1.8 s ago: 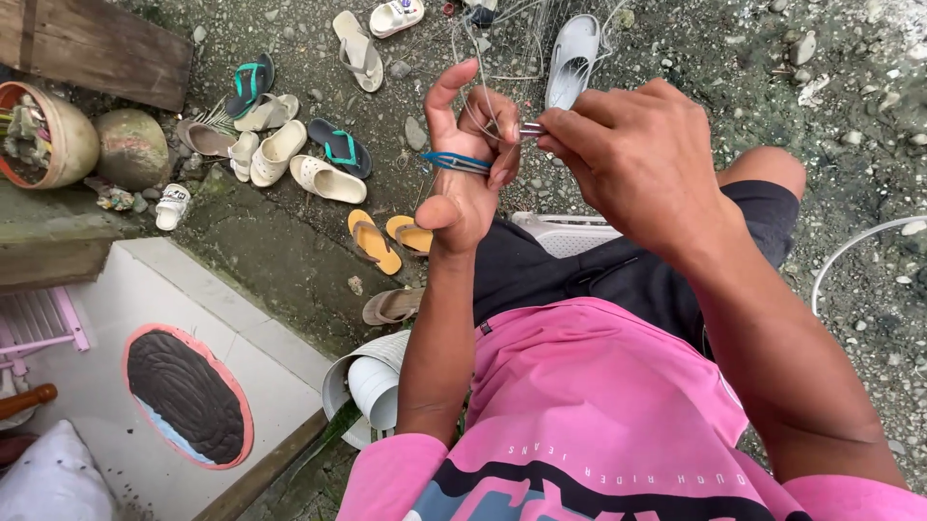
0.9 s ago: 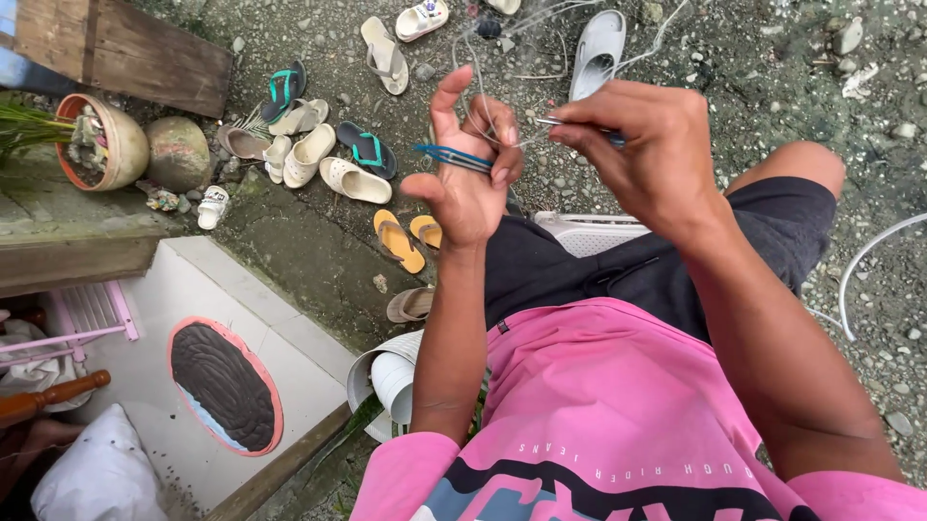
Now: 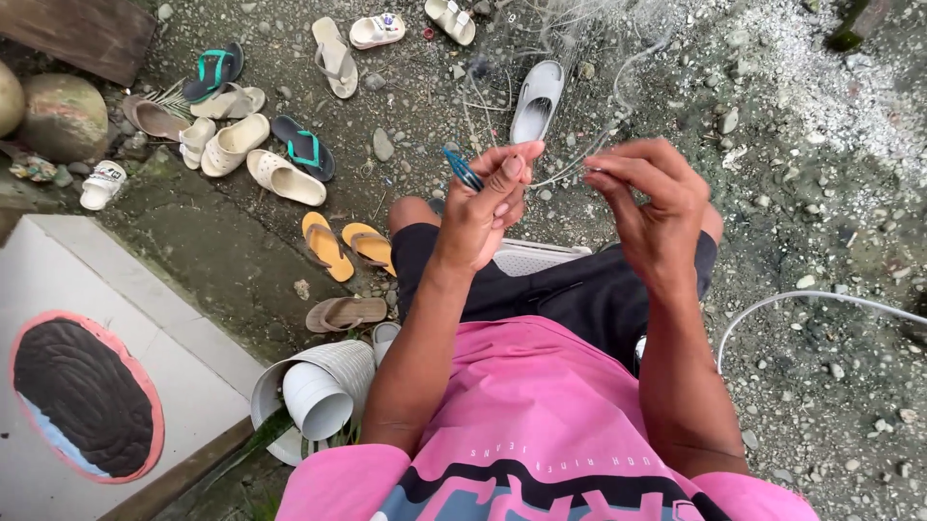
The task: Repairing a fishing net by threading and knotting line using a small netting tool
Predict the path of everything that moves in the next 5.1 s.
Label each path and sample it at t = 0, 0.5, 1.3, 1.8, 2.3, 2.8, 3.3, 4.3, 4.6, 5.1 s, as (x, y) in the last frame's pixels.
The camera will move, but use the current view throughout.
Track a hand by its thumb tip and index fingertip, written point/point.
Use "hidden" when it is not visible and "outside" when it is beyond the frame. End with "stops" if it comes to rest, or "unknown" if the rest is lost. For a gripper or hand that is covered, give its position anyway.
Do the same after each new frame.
blue netting needle: (465, 171) (468, 178) (310, 67) (465, 137) (545, 146) (632, 140) (643, 136) (551, 193) (531, 206) (574, 109)
small dark-handled scissors: (569, 151) (562, 164) hidden hidden hidden hidden hidden hidden (527, 224) (541, 152)
translucent fishing net with edge line: (587, 43) (594, 43) outside outside outside outside outside outside outside outside
left hand: (519, 160)/(537, 141) (523, 169)/(540, 148) (352, 42)/(371, 32) (483, 119)/(492, 112) (433, 93)/(442, 80) (368, 38)/(381, 28) (523, 39)/(547, 21) (386, 50)/(416, 72) (450, 83)/(421, 76) (500, 93)/(470, 86)
right hand: (590, 169)/(587, 164) (551, 172)/(553, 160) (502, 268)/(503, 260) (456, 159)/(466, 125) (587, 92)/(535, 108) (623, 116)/(620, 98) (625, 113)/(622, 95) (516, 269)/(530, 253) (521, 210)/(519, 192) (523, 114)/(527, 108)

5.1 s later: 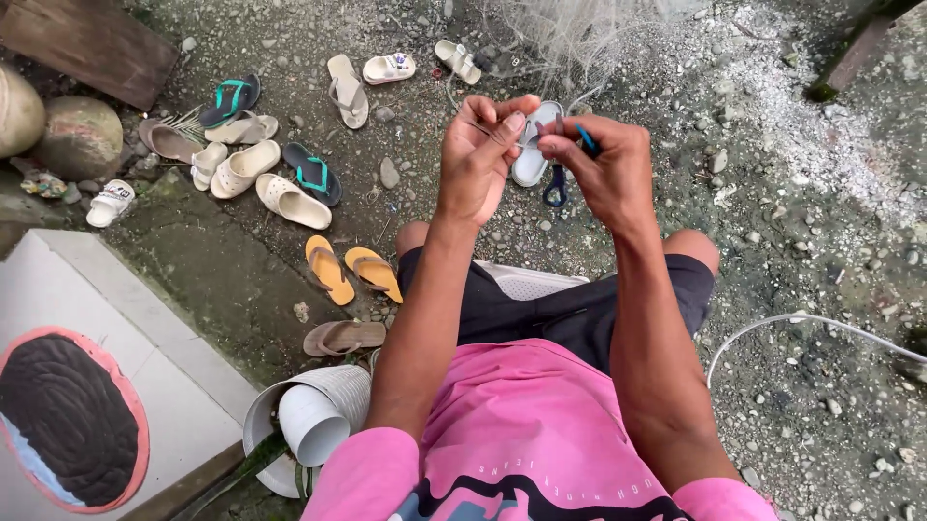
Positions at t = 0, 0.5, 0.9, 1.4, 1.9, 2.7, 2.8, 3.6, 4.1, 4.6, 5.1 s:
blue netting needle: (587, 139) (586, 136) (573, 135) (558, 129) (573, 181) (596, 154) (615, 141) (709, 87) (610, 139) (622, 116) (579, 108)
small dark-handled scissors: (555, 177) (572, 177) (565, 185) (566, 186) (551, 209) hidden hidden hidden hidden hidden hidden
translucent fishing net with edge line: (579, 36) (567, 44) (559, 47) (566, 60) (572, 60) (564, 35) (571, 31) (578, 25) (584, 23) (594, 23) (554, 36)
left hand: (518, 123)/(490, 115) (518, 124)/(493, 124) (509, 129)/(484, 123) (514, 127)/(492, 126) (491, 125)/(467, 115) (526, 110)/(523, 99) (557, 116)/(561, 105) (534, 109)/(539, 107) (535, 111)/(542, 110) (516, 121)/(488, 122) (511, 129)/(484, 129)
right hand: (539, 142)/(542, 137) (549, 127)/(545, 122) (529, 139)/(536, 146) (526, 127)/(525, 119) (543, 179)/(543, 184) (624, 130)/(580, 105) (650, 113)/(601, 83) (739, 70)/(697, 49) (556, 120)/(560, 116) (561, 102)/(567, 99) (526, 101)/(532, 101)

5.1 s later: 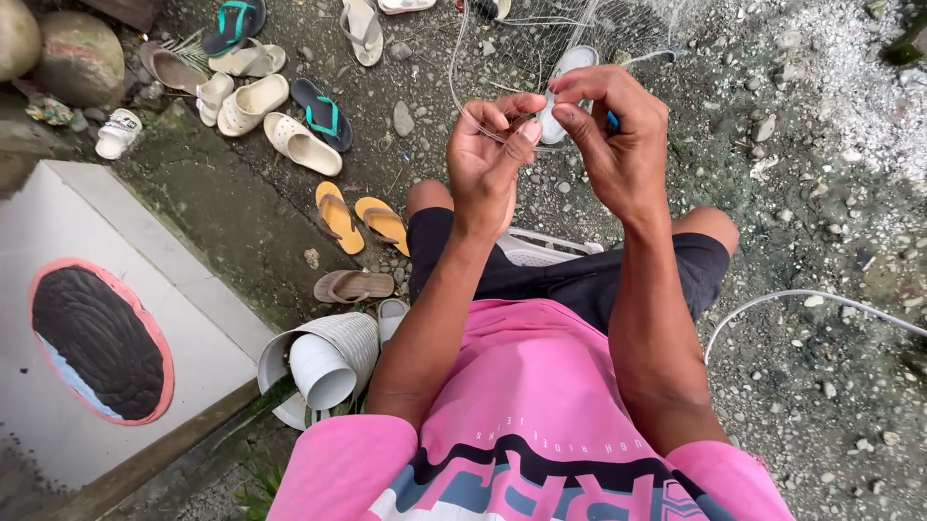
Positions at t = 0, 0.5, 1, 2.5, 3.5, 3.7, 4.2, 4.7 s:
blue netting needle: (613, 120) (615, 99) (632, 93) (807, 174) (642, 219) (653, 174) (565, 304) (618, 143)
translucent fishing net with edge line: (594, 26) (597, 30) outside (637, 10) (637, 40) (625, 40) (644, 45) (658, 28)
left hand: (532, 130)/(501, 127) (542, 117)/(512, 121) (558, 111)/(523, 109) (577, 108)/(545, 119) (568, 121)/(530, 136) (557, 129)/(512, 125) (520, 125)/(506, 127) (505, 133)/(519, 133)
right hand: (551, 108)/(558, 105) (631, 108)/(595, 65) (618, 80)/(634, 81) (816, 179)/(812, 169) (588, 182)/(571, 170) (630, 166)/(599, 143) (566, 333)/(514, 258) (596, 130)/(605, 124)

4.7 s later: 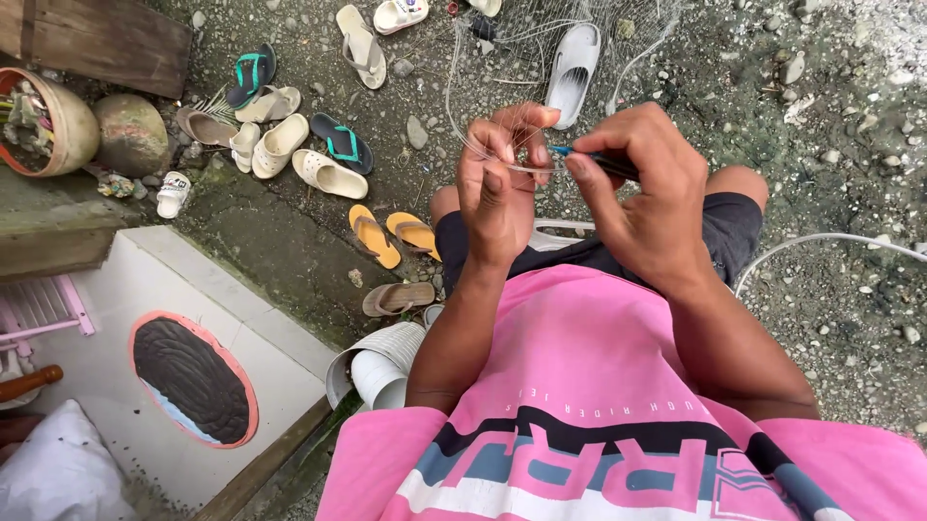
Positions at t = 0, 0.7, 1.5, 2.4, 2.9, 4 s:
blue netting needle: (597, 159) (593, 148) (581, 128) (563, 93) (708, 73) (595, 73)
translucent fishing net with edge line: (616, 51) (611, 52) (600, 36) (614, 9) (609, 48) (571, 23)
left hand: (491, 171)/(507, 161) (476, 140)/(520, 157) (497, 133)/(536, 147) (509, 147)/(551, 151) (570, 143)/(540, 149) (532, 130)/(499, 152)
right hand: (574, 151)/(582, 144) (572, 136)/(578, 129) (618, 109)/(631, 93) (584, 105)/(576, 67) (715, 84)/(694, 63) (595, 80)/(592, 50)

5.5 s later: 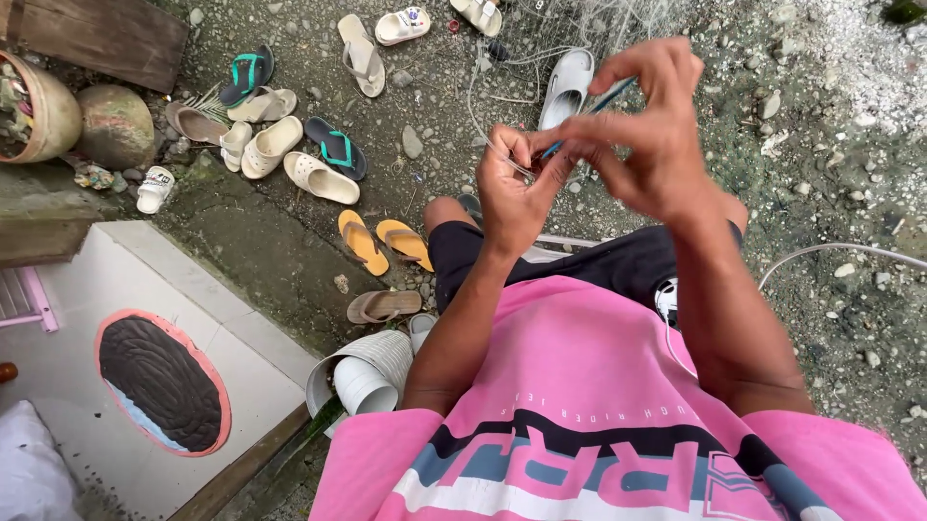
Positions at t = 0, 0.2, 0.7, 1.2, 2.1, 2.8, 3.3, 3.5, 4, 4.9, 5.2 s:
blue netting needle: (597, 109) (517, 245) (592, 185) (573, 177) (600, 287) (579, 122) (578, 109) (517, 218) (590, 165) (538, 202) (677, 183)
translucent fishing net with edge line: (587, 29) (608, 60) (615, 71) (616, 79) (599, 93) (594, 84) (544, 63) (609, 77) (598, 98) (610, 85) (592, 98)
left hand: (571, 157)/(524, 165) (573, 156)/(524, 164) (549, 164)/(511, 167) (556, 160)/(523, 170) (552, 143)/(514, 159) (536, 136)/(507, 162) (550, 133)/(521, 149) (543, 132)/(518, 153) (539, 167)/(503, 165) (565, 173)/(533, 168) (538, 138)/(518, 157)
right hand: (561, 146)/(552, 144) (495, 299)/(477, 298) (576, 162)/(585, 144) (578, 184)/(573, 168) (604, 282)/(591, 278) (589, 106)/(597, 114) (539, 130)/(538, 119) (503, 255)/(483, 254) (604, 161)/(591, 152) (515, 213)/(521, 221) (562, 224)/(536, 218)

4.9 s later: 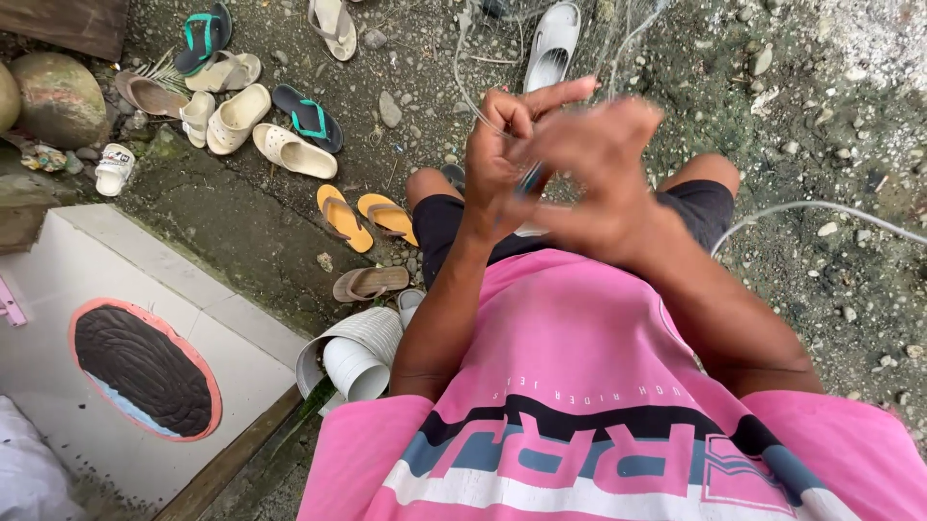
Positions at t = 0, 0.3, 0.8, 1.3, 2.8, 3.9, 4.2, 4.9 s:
blue netting needle: (530, 179) (686, 155) (574, 126) (676, 167) (620, 238) (616, 153) (628, 158) (611, 109)
translucent fishing net with edge line: (608, 41) (588, 57) (597, 44) (610, 61) (612, 44) (650, 56) (645, 54) outside
left hand: (558, 144)/(522, 140) (528, 106)/(505, 128) (535, 102)/(507, 128) (583, 133)/(529, 135) (561, 129)/(521, 148) (554, 163)/(530, 153) (525, 136)/(538, 148) (523, 96)/(558, 137)
right hand: (504, 193)/(511, 201) (557, 204)/(528, 197) (567, 126)/(568, 118) (686, 167)/(682, 160) (603, 255)/(600, 217) (595, 147)/(607, 138) (607, 146)/(611, 136) (611, 105)/(605, 66)

